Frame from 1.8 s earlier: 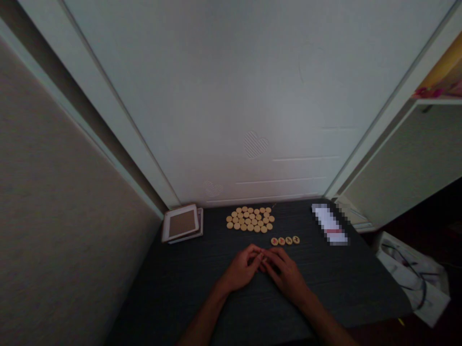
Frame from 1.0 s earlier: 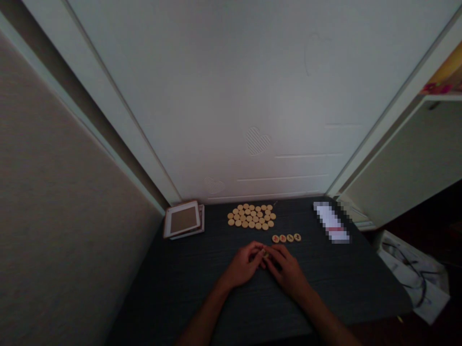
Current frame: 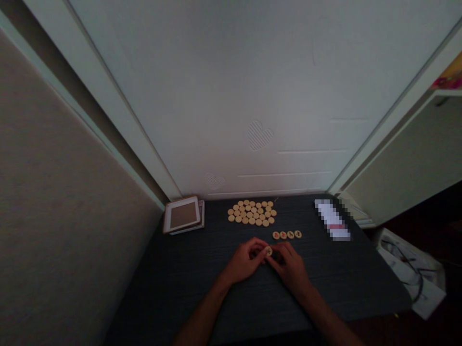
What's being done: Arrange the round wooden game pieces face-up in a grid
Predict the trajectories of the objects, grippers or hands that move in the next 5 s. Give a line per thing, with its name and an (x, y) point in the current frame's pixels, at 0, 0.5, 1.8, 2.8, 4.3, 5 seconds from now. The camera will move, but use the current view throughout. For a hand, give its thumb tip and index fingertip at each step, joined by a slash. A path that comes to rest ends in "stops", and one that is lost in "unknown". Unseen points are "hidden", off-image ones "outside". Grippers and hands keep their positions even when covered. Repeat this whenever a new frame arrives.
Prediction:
round wooden game piece with dark character: (268, 251) (265, 253) (266, 234) stops
cluster of round wooden game pieces: (252, 212) (252, 212) (252, 212) (252, 212) (262, 214) (255, 215)
left hand: (270, 252)/(270, 251) (267, 249)/(265, 249) (257, 238)/(258, 236) (257, 239)/(258, 237) (250, 220)/(253, 217) (237, 221)/(238, 213)
right hand: (269, 257)/(269, 251) (268, 260)/(264, 251) (270, 242)/(266, 239) (269, 241)/(266, 239) (276, 258)/(272, 259) (264, 232)/(263, 207)

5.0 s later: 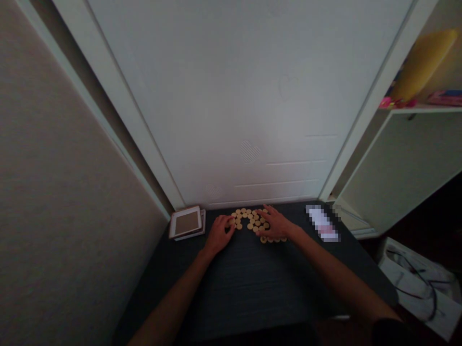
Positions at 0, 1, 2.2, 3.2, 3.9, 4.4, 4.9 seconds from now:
round wooden game piece with red character: hidden hidden hidden (247, 225) (250, 241) (252, 250) (252, 253)
left hand: (234, 225)/(235, 218) (232, 215)/(232, 209) (241, 208)/(243, 205) (248, 226)/(247, 229) (251, 242)/(253, 239) (253, 253)/(256, 250) (254, 255)/(255, 250)
right hand: (258, 234)/(257, 212) (248, 215)/(246, 207) (254, 225)/(250, 209) (247, 231)/(243, 227) (251, 247)/(249, 240) (254, 253)/(253, 252) (256, 251)/(253, 252)

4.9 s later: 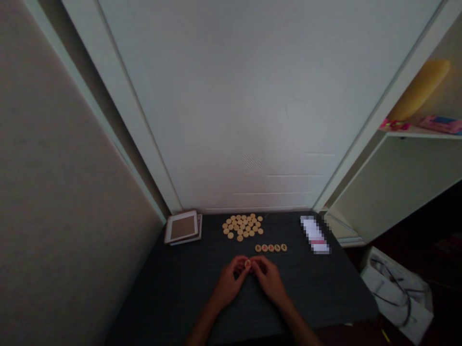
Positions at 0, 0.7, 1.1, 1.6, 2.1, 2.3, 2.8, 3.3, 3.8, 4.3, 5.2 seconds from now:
round wooden game piece with red character: (248, 264) (249, 262) (248, 263) (248, 264) (249, 263) (249, 263) (250, 265) (254, 263) (250, 248) stops
left hand: (250, 266)/(251, 261) (249, 269)/(251, 261) (250, 267)/(252, 260) (250, 268)/(252, 260) (250, 268)/(251, 260) (250, 270)/(251, 260) (251, 270)/(254, 262) (256, 269)/(258, 263) (251, 252)/(254, 246) stops
right hand: (253, 262)/(249, 263) (249, 263)/(250, 264) (250, 263)/(249, 261) (250, 262)/(250, 265) (250, 261)/(250, 264) (249, 261)/(251, 264) (253, 263)/(252, 265) (257, 258)/(256, 264) (264, 263)/(259, 249) stops

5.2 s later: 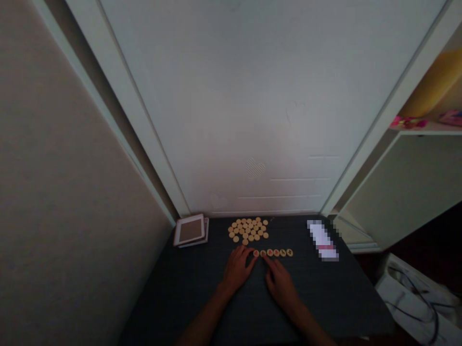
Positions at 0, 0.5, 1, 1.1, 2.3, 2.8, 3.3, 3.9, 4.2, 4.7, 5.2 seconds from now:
round wooden game piece with dark character: hidden hidden hidden hidden hidden hidden hidden (257, 238) (265, 271) (275, 274) (275, 272)
left hand: (256, 258)/(257, 253) (255, 257)/(257, 254) (256, 258)/(257, 253) (256, 258)/(257, 253) (231, 240)/(231, 240) (225, 242)/(225, 251) (224, 242)/(224, 251) (223, 240)/(221, 252) (242, 238)/(242, 241) (269, 235)/(271, 225) (264, 231)/(267, 221)
right hand: (270, 272)/(263, 256) (270, 273)/(263, 258) (271, 273)/(263, 258) (271, 273)/(263, 258) (270, 228)/(263, 223) (252, 224)/(250, 219) unknown

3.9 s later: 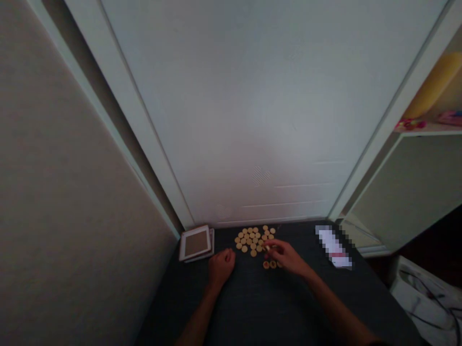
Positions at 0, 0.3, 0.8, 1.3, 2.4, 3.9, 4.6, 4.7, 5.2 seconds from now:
round wooden game piece with dark character: (267, 248) (278, 284) (289, 286) (289, 284) (270, 280) (268, 284) stops
left hand: (231, 252)/(230, 264) (252, 248)/(252, 252) (279, 243)/(280, 233) (273, 240)/(275, 229) (269, 285)/(271, 279) (269, 283)/(270, 282) (269, 288)/(270, 279) stops
right hand: (268, 248)/(262, 244) (277, 286)/(273, 280) (287, 287)/(282, 283) (286, 290)/(284, 280) (273, 288)/(268, 276) (272, 289)/(268, 283) stops

